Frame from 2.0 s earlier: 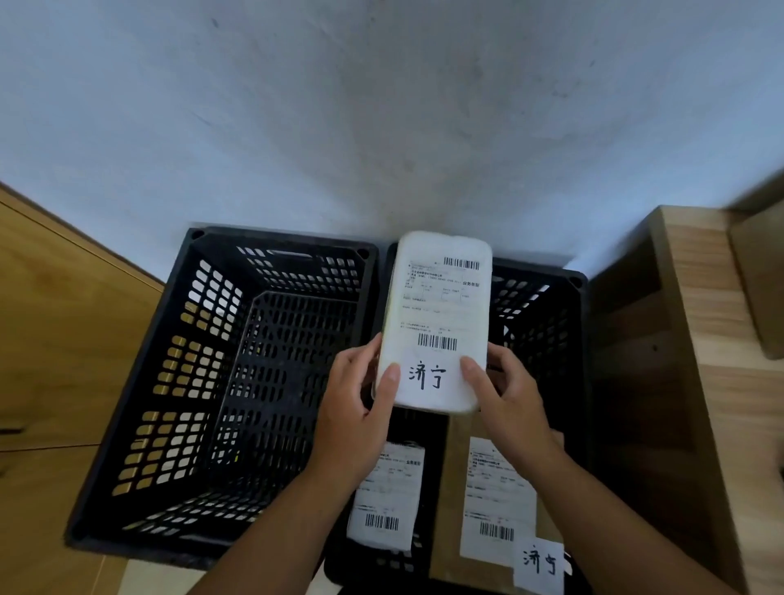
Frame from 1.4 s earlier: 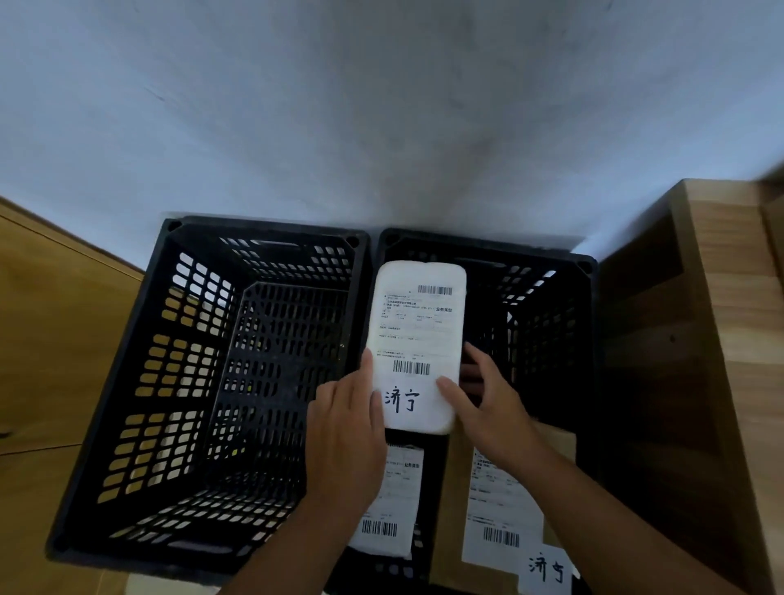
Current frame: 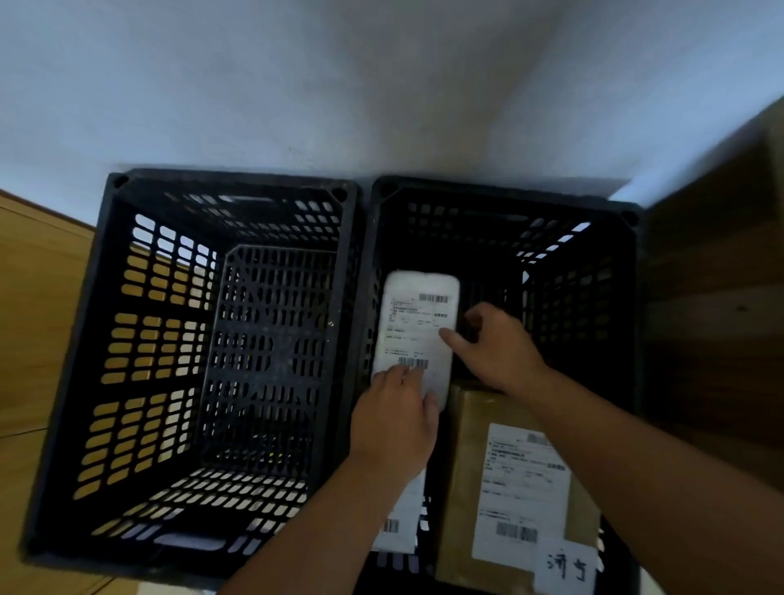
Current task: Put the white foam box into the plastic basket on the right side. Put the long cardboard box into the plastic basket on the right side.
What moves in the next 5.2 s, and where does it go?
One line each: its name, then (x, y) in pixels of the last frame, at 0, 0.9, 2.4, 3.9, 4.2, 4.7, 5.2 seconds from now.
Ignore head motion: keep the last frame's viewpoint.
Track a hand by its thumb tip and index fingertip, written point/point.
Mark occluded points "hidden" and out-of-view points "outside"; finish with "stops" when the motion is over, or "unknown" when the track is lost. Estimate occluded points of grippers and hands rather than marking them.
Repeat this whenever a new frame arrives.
white foam box: (415, 340) (417, 323) stops

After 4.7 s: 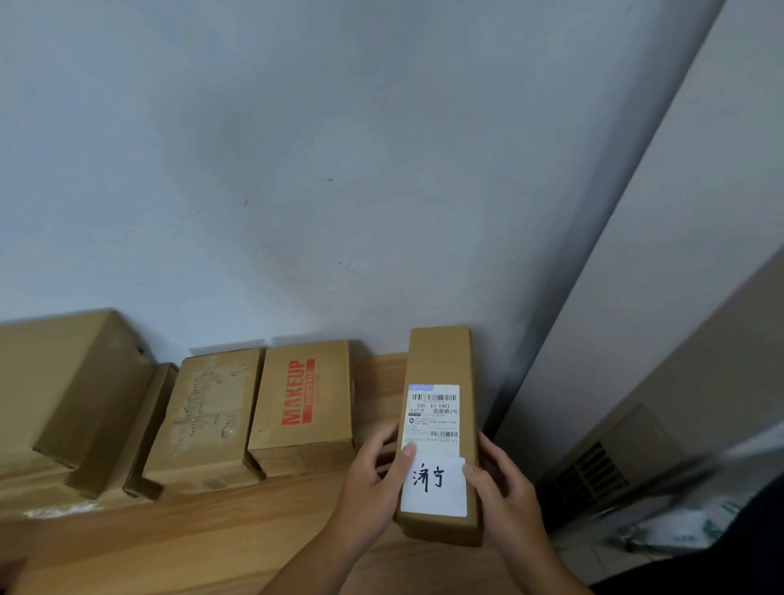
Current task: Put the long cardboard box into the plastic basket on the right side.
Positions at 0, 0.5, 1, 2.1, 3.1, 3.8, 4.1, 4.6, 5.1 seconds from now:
long narrow cardboard box: (440, 432) (366, 449) (120, 563) outside outside outside outside outside outside
left hand: (413, 448)/(408, 424) (336, 471)/(326, 443) outside outside outside outside outside outside outside
right hand: (462, 465)/(476, 430) (389, 478)/(400, 443) outside/(157, 543) outside outside outside outside outside outside

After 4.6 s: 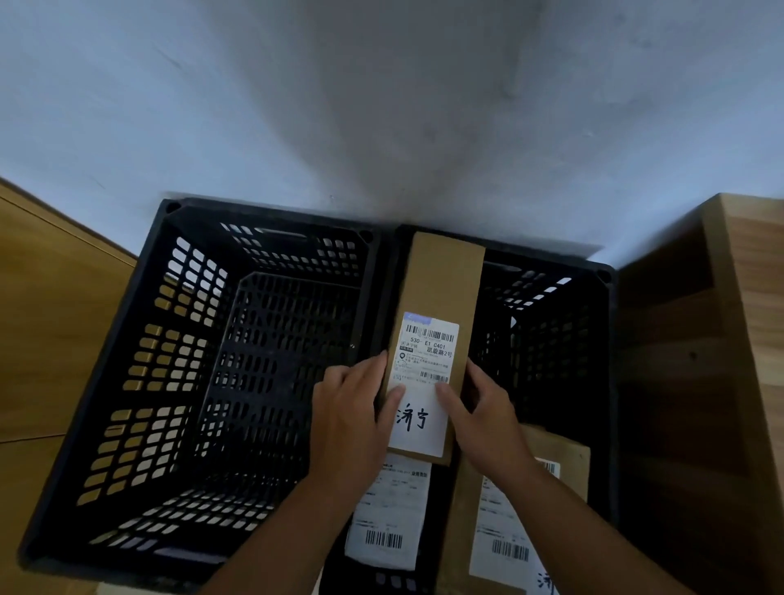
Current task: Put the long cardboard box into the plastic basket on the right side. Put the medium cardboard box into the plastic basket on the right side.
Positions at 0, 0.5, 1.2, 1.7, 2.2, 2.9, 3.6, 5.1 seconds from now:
long narrow cardboard box: (430, 346) (423, 354) (422, 332) stops
left hand: (397, 391)/(385, 355) (392, 421)/(385, 389) outside/(780, 409) unknown
right hand: (443, 383)/(445, 354) (439, 375)/(456, 360) outside unknown

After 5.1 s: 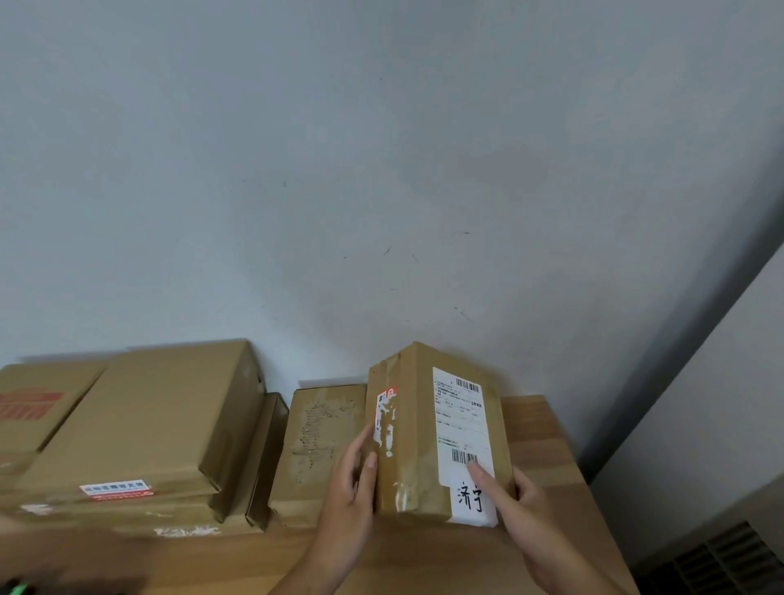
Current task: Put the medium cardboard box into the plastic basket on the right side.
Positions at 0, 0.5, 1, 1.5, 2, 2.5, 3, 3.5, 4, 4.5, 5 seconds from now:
medium cardboard box with red MAKEUP print: (437, 436) (405, 452) (314, 569) outside outside outside outside outside outside outside (2, 550)
left hand: (376, 451)/(372, 422) (344, 475)/(339, 442) outside/(217, 569) outside outside outside outside outside outside outside outside
right hand: (466, 476)/(469, 466) (448, 489)/(445, 486) outside outside outside outside outside outside outside outside/(15, 549) outside/(24, 552)

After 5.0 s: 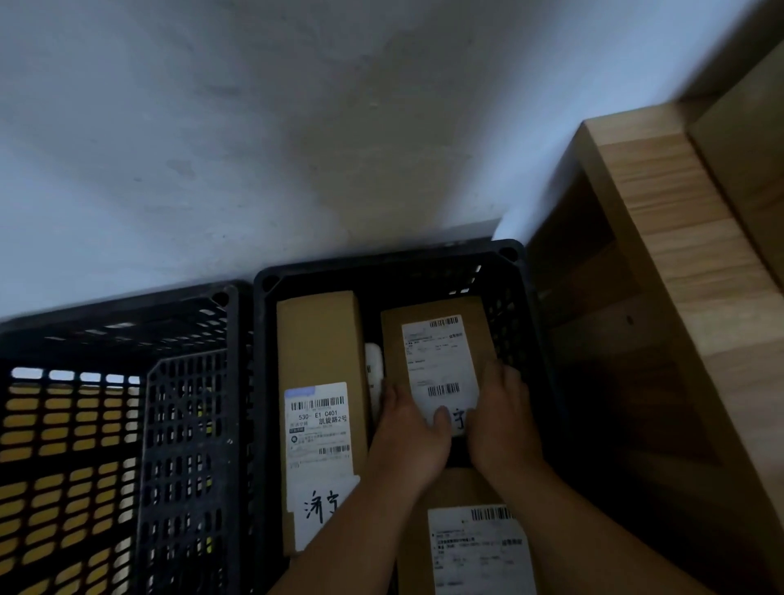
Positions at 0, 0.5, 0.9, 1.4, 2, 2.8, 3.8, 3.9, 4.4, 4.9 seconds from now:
medium cardboard box with red MAKEUP print: (439, 368) (445, 380) (464, 414) stops
left hand: (443, 402)/(404, 370) (450, 405)/(441, 375) outside/(441, 466) unknown
right hand: (473, 413)/(487, 365) (471, 405)/(467, 384) outside unknown

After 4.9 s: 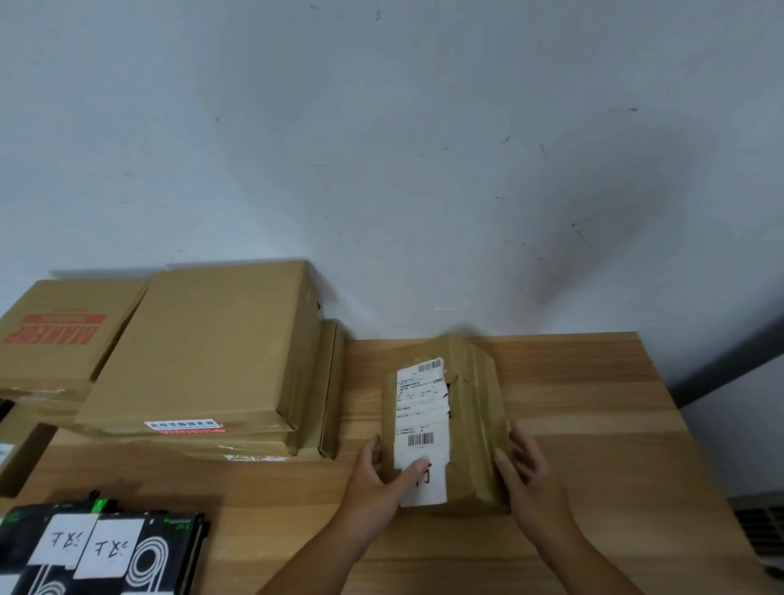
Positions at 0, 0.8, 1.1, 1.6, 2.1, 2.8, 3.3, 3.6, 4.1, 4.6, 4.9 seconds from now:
medium cardboard box with scuffed, torn side: (445, 423) (455, 498) outside outside outside outside outside outside (21, 443) (42, 446) (13, 443)
left hand: (428, 461)/(392, 431) (389, 506)/(390, 482) outside/(314, 588) outside outside outside outside outside outside outside/(20, 451) outside
right hand: (499, 446)/(502, 422) (501, 532)/(499, 503) outside/(449, 594) outside outside outside outside outside (29, 463)/(45, 446) (48, 475)/(79, 458) outside/(20, 456)

